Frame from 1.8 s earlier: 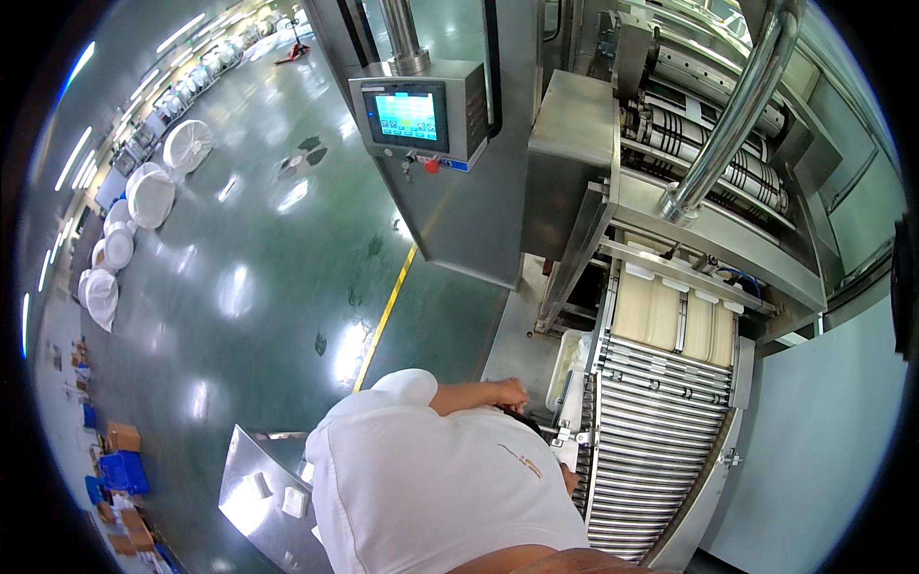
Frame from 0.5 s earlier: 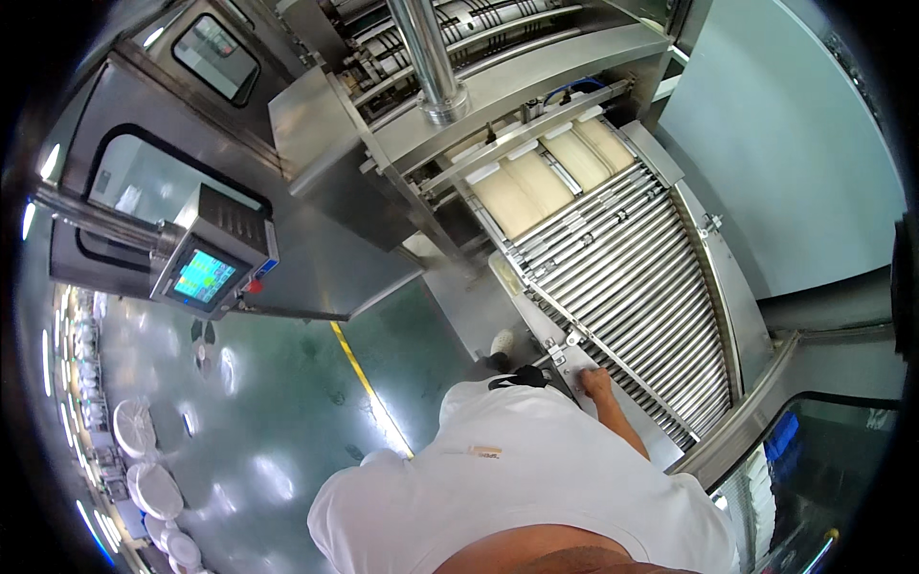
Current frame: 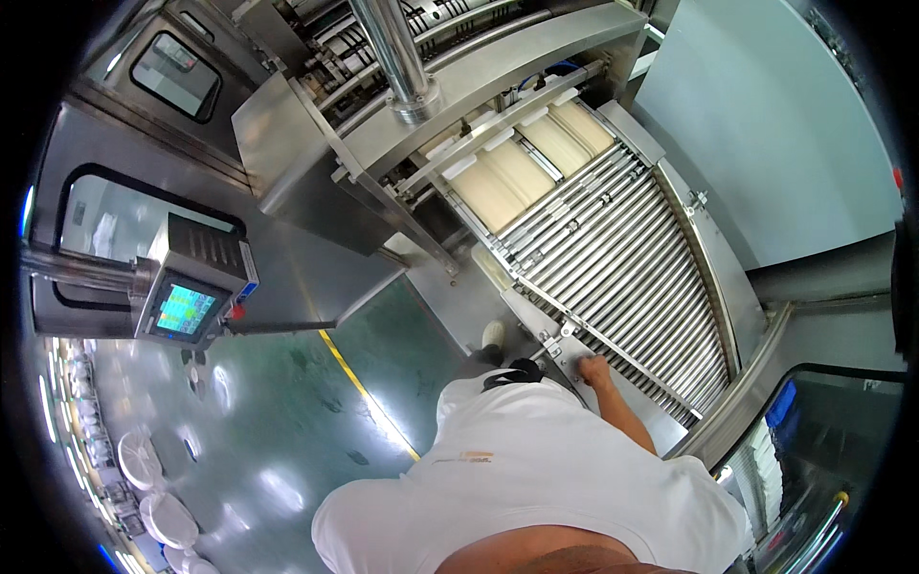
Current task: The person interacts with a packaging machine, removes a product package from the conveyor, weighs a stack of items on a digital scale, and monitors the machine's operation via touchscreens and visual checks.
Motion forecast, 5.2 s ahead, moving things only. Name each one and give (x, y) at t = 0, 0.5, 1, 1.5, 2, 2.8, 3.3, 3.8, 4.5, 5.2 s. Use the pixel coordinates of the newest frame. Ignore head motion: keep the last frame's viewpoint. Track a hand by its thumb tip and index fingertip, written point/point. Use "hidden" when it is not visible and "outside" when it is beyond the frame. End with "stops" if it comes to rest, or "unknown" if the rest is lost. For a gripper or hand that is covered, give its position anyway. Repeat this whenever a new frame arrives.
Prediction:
left hand: (415, 442)/(421, 448) (409, 443)/(415, 449) (409, 448)/(414, 453) (377, 374)/(375, 374) (349, 132)/(344, 136) (362, 126)/(358, 125) (354, 126)/(351, 125) stops

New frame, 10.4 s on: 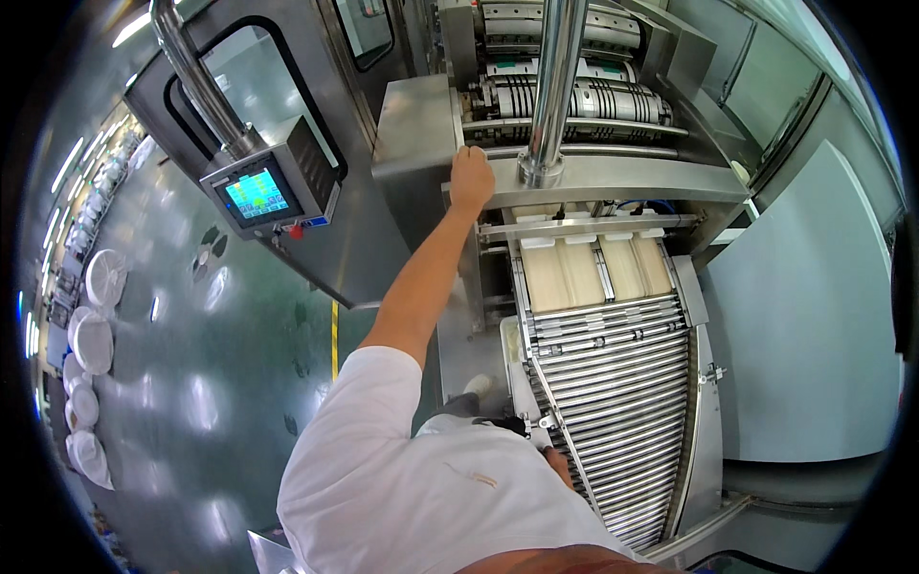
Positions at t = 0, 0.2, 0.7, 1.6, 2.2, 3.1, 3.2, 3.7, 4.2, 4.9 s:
right hand: (543, 455)/(549, 455) (541, 457)/(546, 455) (537, 446)/(534, 448) (536, 444)/(525, 451) (534, 443)/(524, 451) (534, 442)/(526, 451) (535, 442)/(527, 451) (538, 446)/(537, 449) (545, 445)/(544, 449) (532, 447)/(533, 449)

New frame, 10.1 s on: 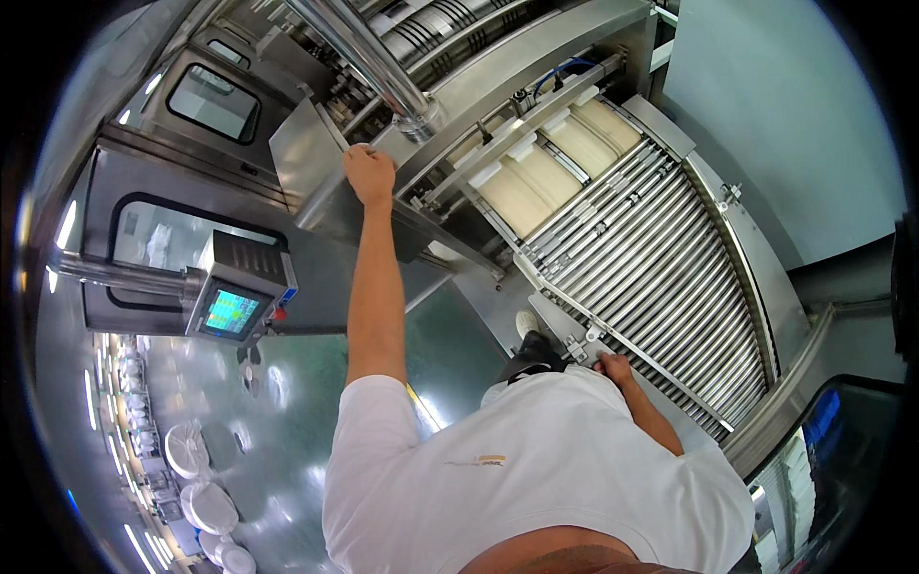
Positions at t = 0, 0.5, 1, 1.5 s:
right hand: (599, 353)/(596, 367) (598, 355)/(595, 367) (605, 262)/(612, 250) (600, 246)/(618, 233)

